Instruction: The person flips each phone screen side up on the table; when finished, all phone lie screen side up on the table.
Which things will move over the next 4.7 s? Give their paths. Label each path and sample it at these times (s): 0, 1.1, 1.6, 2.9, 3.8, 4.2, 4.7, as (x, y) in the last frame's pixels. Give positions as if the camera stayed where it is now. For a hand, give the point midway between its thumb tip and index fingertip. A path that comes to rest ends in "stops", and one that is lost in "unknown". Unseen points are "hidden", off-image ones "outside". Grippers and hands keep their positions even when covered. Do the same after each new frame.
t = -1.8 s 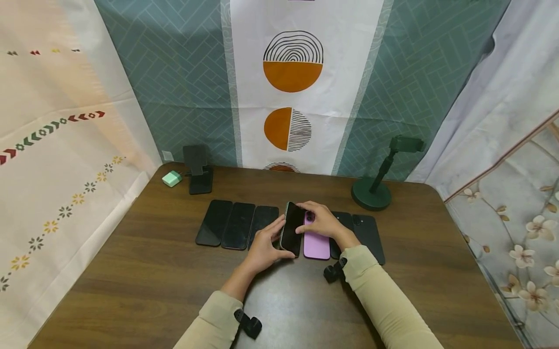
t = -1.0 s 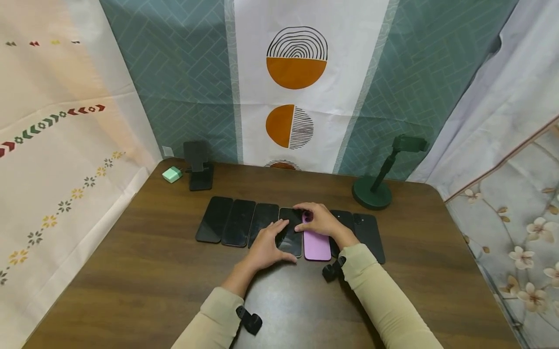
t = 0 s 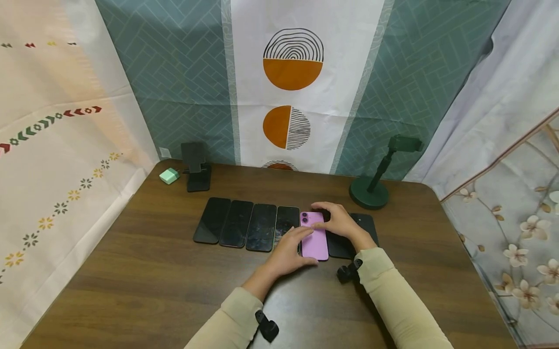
pink phone: (314, 236) (314, 232) (314, 232) (314, 225) (310, 223) stops
left hand: (313, 246) (318, 244) (317, 243) (319, 236) (312, 233) (305, 232) (304, 236)
right hand: (309, 216) (318, 214) (321, 213) (320, 210) (311, 211) stops

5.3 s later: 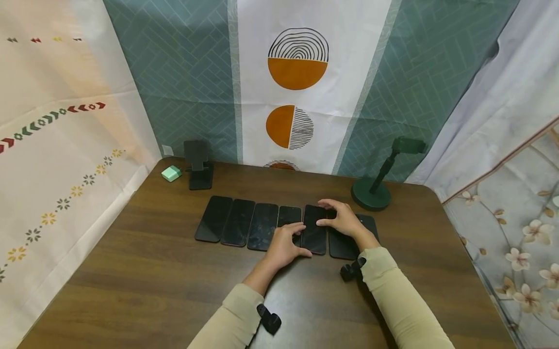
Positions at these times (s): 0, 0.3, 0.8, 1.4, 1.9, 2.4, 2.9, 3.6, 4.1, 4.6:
black phone: (341, 238) (341, 238) (341, 238) (341, 238) (341, 238) (342, 234) (342, 234) (341, 231) (338, 229) (340, 225)
left hand: (307, 240) (309, 241) (317, 236) (332, 241) (347, 245) (346, 246) (346, 244) (345, 242) (342, 241) (339, 236)
right hand: (315, 213) (314, 214) (328, 210) (344, 217) (345, 222) (345, 219) (350, 220) (346, 220) (342, 219) (339, 220)

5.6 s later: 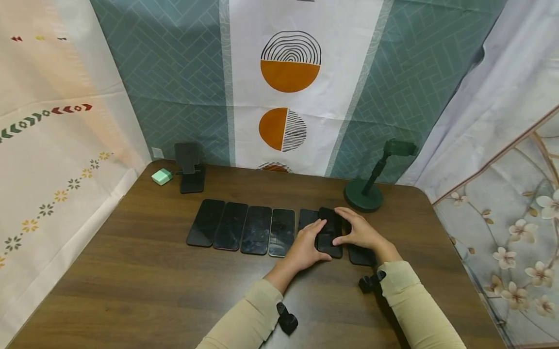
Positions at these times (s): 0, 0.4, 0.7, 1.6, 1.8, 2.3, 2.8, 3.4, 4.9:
left hand: (327, 239) (326, 239) (325, 241) (361, 245) (362, 248) (357, 250) (356, 249) (358, 250) (354, 242)

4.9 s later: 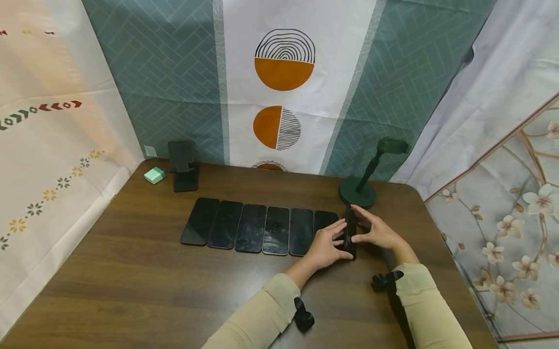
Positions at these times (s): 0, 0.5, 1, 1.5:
left hand: (348, 239) (345, 229) (339, 234) (335, 237)

